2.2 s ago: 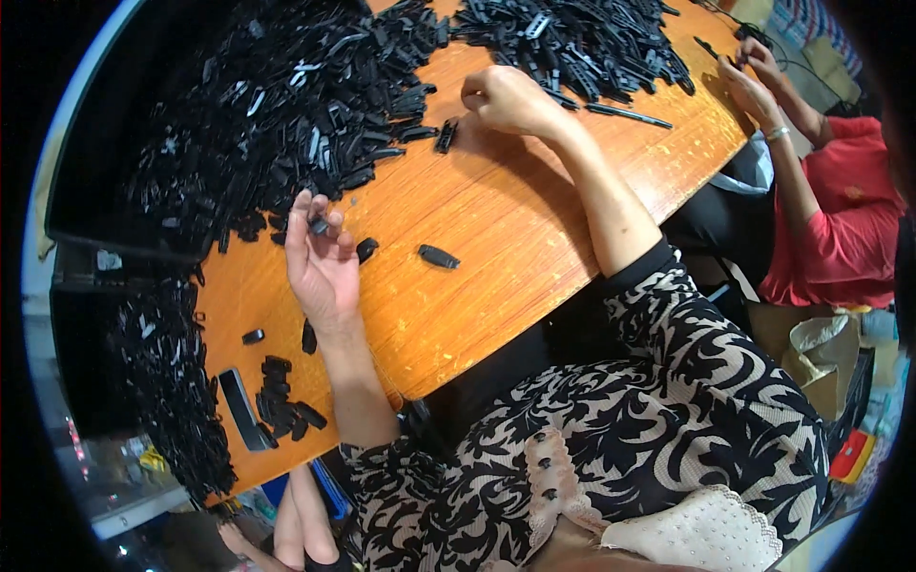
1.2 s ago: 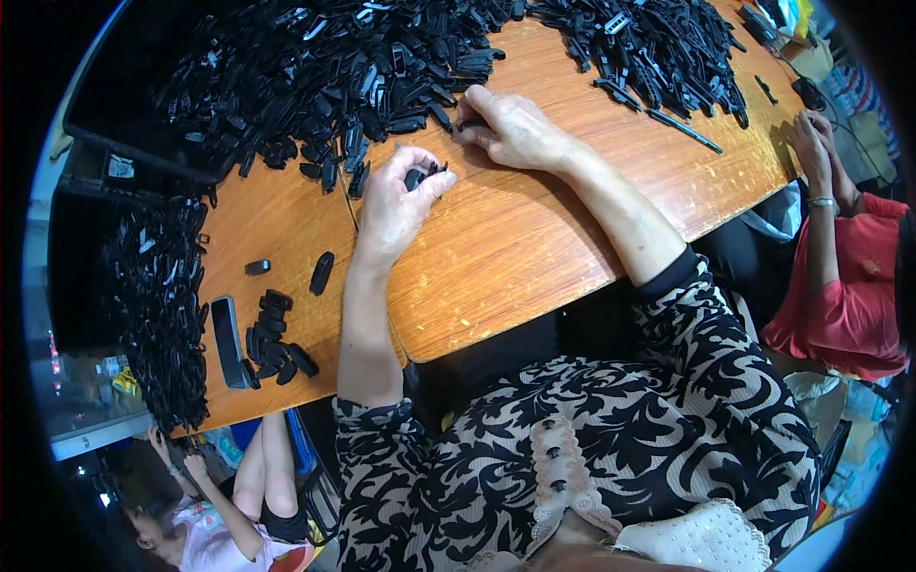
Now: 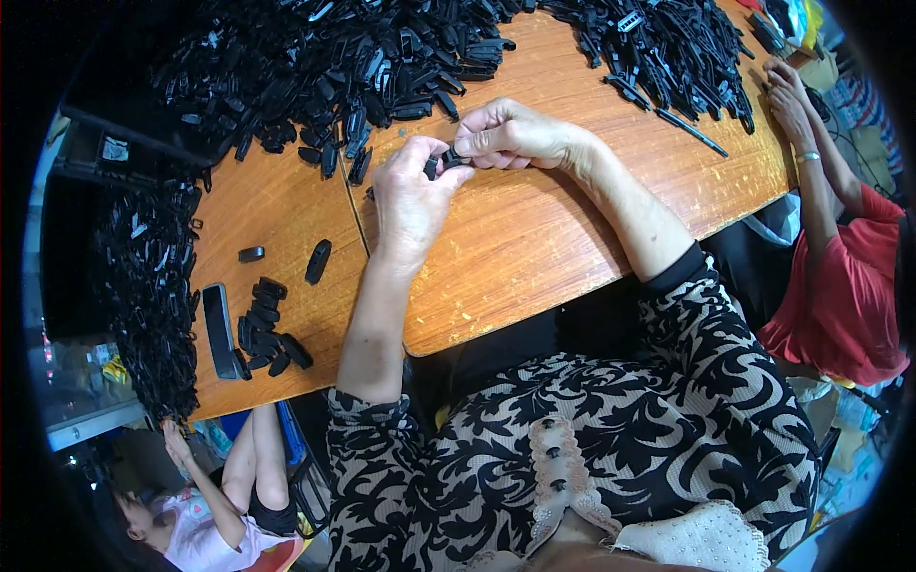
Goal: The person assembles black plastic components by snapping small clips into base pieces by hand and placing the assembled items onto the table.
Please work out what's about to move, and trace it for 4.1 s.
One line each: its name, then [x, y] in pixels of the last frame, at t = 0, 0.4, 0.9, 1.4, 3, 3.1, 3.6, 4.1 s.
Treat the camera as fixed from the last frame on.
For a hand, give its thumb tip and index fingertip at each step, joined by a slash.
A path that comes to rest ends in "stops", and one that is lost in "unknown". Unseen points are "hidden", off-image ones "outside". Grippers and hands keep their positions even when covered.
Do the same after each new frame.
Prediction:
black plastic base piece: [448, 159] [448, 165] [442, 159] [310, 149] hidden hidden hidden hidden
assembled black plastic clip: [431, 167] [432, 170] [409, 166] [312, 171] hidden hidden hidden hidden
black plastic base piece: [391, 187] [391, 187] [391, 187] [391, 187] [445, 177] [447, 178] [419, 163] [423, 148]
left hand: [467, 172]/[445, 154] [472, 173]/[446, 160] [460, 172]/[446, 153] [282, 133]/[291, 126] [458, 186]/[448, 164] [458, 183]/[448, 163] [456, 169]/[450, 137] [436, 151]/[437, 127]
right hand: [453, 144]/[464, 157] [455, 158]/[473, 167] [450, 159]/[457, 180] [473, 118]/[449, 105] [446, 170]/[464, 180] [443, 167]/[463, 173] [433, 152]/[448, 174] [431, 120]/[446, 166]

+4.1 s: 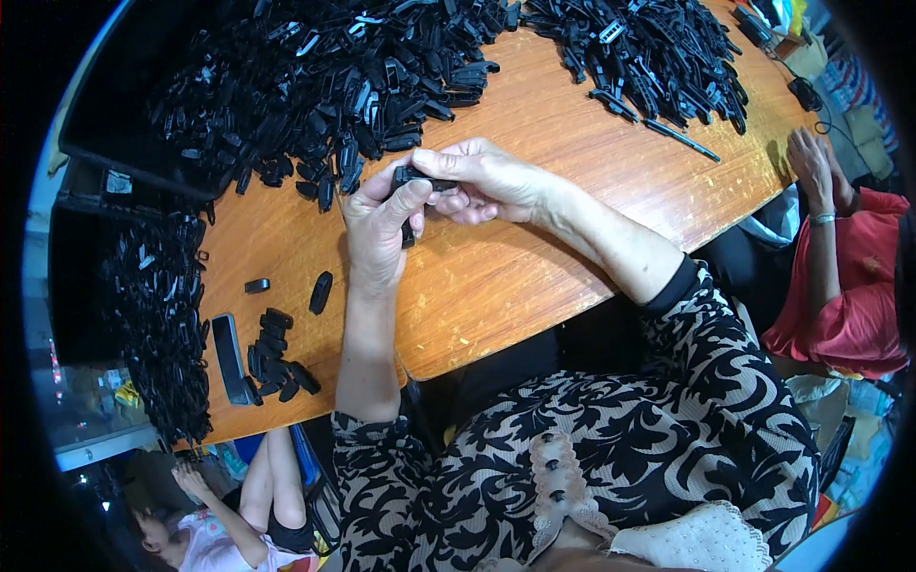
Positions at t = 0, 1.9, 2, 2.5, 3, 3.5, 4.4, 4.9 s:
black plastic base piece: [415, 179] [402, 199] [402, 199] [405, 197] [412, 201] [411, 202] hidden hidden
black plastic base piece: hidden [434, 191] [435, 189] [430, 189] [428, 193] [445, 189] [304, 303] hidden
black plastic base piece: hidden hidden hidden [352, 199] [352, 199] [352, 199] [352, 199] [376, 182]
left hand: [425, 184]/[425, 159] [435, 208]/[429, 187] [439, 209]/[434, 187] [441, 203]/[431, 185] [446, 200]/[434, 184] [467, 202]/[453, 180] [313, 308]/[295, 293] [377, 193]/[375, 173]
right hand: [418, 154]/[436, 198] [451, 144]/[442, 131] [452, 146]/[446, 132] [438, 181]/[444, 186] [435, 191]/[453, 194] [448, 189]/[453, 198] [452, 133]/[462, 114] [473, 135]/[477, 117]

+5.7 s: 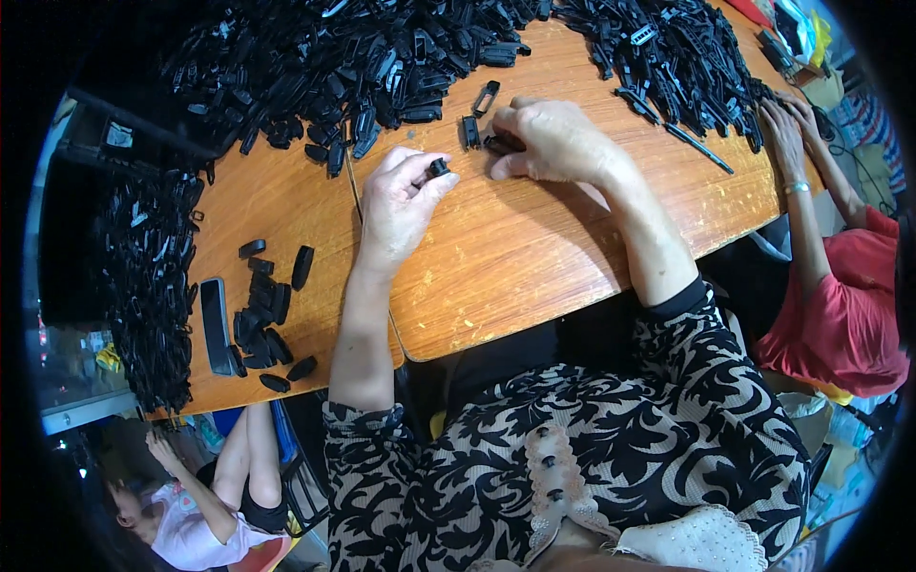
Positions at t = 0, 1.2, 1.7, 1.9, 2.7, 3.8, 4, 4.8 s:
black plastic base piece: [469, 132] [469, 132] [469, 132] [465, 135] [440, 175] [348, 155] [309, 191] hidden
black plastic base piece: [438, 167] [460, 175] [400, 163] [405, 169] [422, 192] [337, 191] [316, 205] hidden
small black slotted clip: [499, 144] [469, 172] [399, 163] hidden hidden hidden hidden hidden
small black slotted clip: [487, 97] [487, 97] [488, 99] [476, 105] [445, 169] [347, 155] [308, 192] hidden
left hand: [455, 181]/[447, 160] [476, 192]/[472, 158] [384, 138]/[395, 127] [464, 119]/[449, 113] [461, 194]/[446, 174] [325, 143]/[331, 144] [293, 150]/[297, 154] [405, 183]/[399, 176]
right hand: [499, 159]/[509, 137] [465, 172]/[466, 180] [496, 98]/[481, 79] [496, 110]/[477, 93] [448, 161]/[450, 177] [423, 95]/[432, 80] [417, 91]/[439, 76] [451, 122]/[464, 107]

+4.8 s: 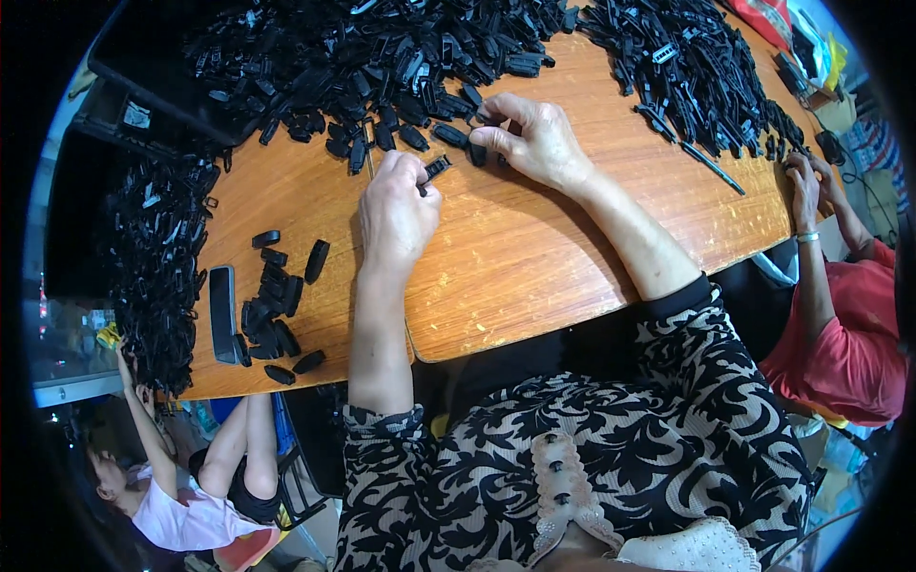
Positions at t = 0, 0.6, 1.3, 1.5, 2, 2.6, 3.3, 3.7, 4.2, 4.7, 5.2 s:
black plastic base piece: [434, 169] [443, 176] [440, 189] [434, 190] [423, 170] [424, 183] [425, 196] [433, 198] [439, 202] [448, 208] [448, 211]
black plastic base piece: [449, 136] [449, 136] [449, 136] [449, 136] [449, 136] [448, 158] [446, 185] [447, 190] [457, 193] [464, 196] [464, 199]
small black slotted clip: hidden hidden [518, 135] [518, 135] [518, 135] [490, 155] [454, 183] [454, 187] [464, 189] [470, 194] [469, 196]
black plastic base piece: [477, 152] [477, 152] [477, 152] [477, 152] [477, 152] [482, 136] [479, 127] stops
left hand: [425, 186]/[419, 179] [459, 191]/[455, 169] [455, 199]/[457, 173] [448, 205]/[451, 176] [433, 180]/[437, 153] [449, 160]/[460, 131] [463, 199]/[450, 177] [468, 201]/[461, 180] [483, 203]/[469, 183] [479, 207]/[472, 182] [476, 208]/[467, 184]
right hand: [474, 129]/[487, 116] [454, 160]/[463, 175] [447, 186]/[467, 194] [438, 186]/[462, 191] [433, 163]/[446, 208] [492, 156]/[507, 136] [456, 184]/[462, 192] [457, 188]/[469, 201] [464, 189]/[473, 200] [472, 191]/[487, 208] [467, 190]/[492, 211]

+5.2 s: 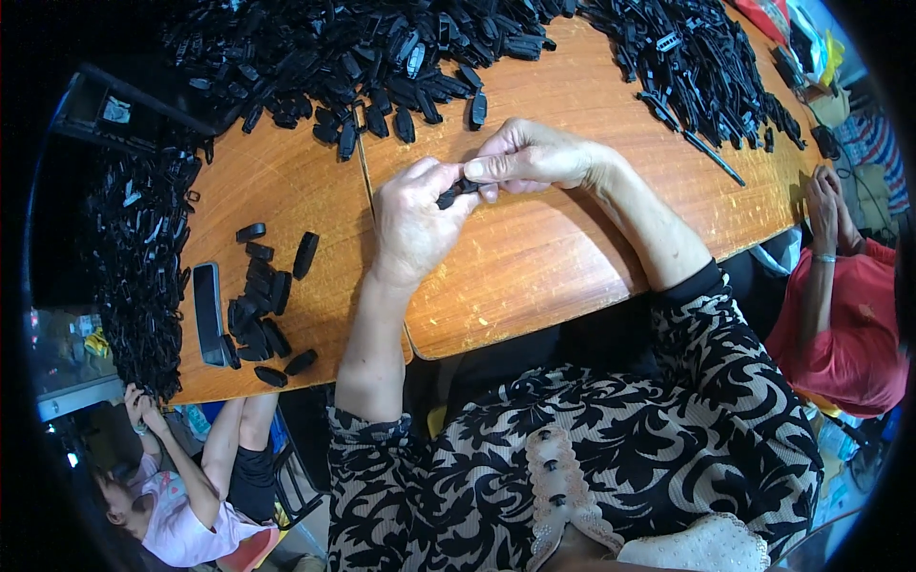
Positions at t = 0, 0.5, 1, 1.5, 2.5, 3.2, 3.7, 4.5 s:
black plastic base piece: [464, 186] [469, 199] [488, 181] [486, 182] [488, 194] [486, 187] [491, 180] hidden
small black slotted clip: [471, 183] [488, 180] [506, 177] [497, 181] [506, 189] [497, 187] [498, 181] hidden
left hand: [476, 195]/[467, 170] [479, 194]/[474, 180] [498, 199]/[490, 175] [497, 197]/[491, 173] [497, 209]/[491, 184] [504, 207]/[501, 172] [501, 194]/[502, 160] [381, 223]/[385, 195]
right hand: [468, 176]/[494, 199] [471, 181]/[493, 202] [507, 168]/[505, 185] [496, 181]/[502, 194] [515, 183]/[516, 200] [507, 185]/[513, 210] [495, 182]/[476, 189] [433, 128]/[437, 111]

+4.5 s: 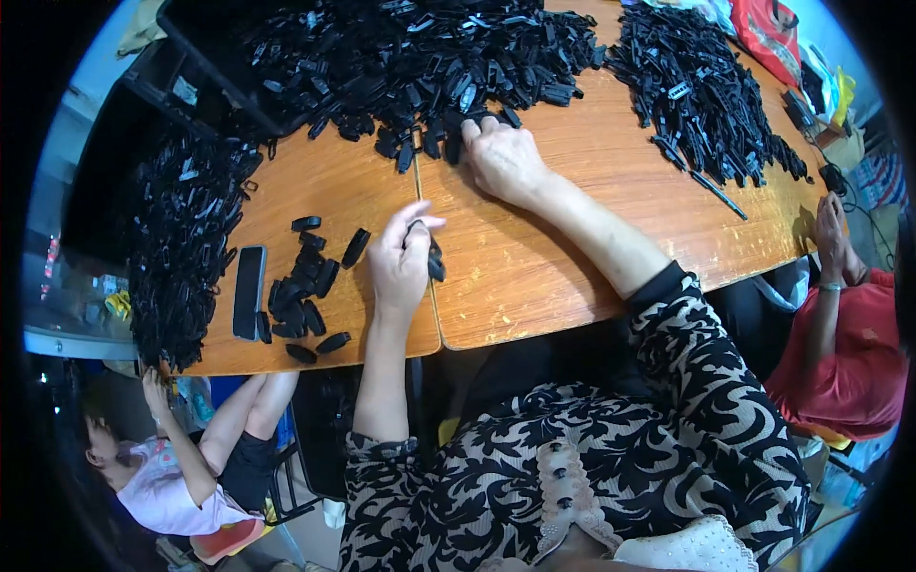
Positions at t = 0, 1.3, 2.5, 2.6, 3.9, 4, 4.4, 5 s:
black plastic base piece: hidden hidden hidden hidden [447, 183] [460, 187] [482, 187] [479, 177]
small black slotted clip: hidden hidden hidden hidden [490, 158] [496, 158] [493, 178] [488, 176]
left hand: [423, 230]/[429, 207] [406, 162]/[397, 152] [495, 201]/[496, 174] [499, 200]/[498, 170] [427, 186]/[428, 178] [441, 192]/[440, 184] [471, 202]/[480, 167] [491, 197]/[490, 175]
right hand: [473, 157]/[477, 143] [498, 185]/[505, 177] [498, 188]/[502, 192] [502, 188]/[503, 189] [506, 167]/[499, 151] [509, 166]/[503, 151] [498, 182]/[500, 179] [491, 173]/[499, 186]

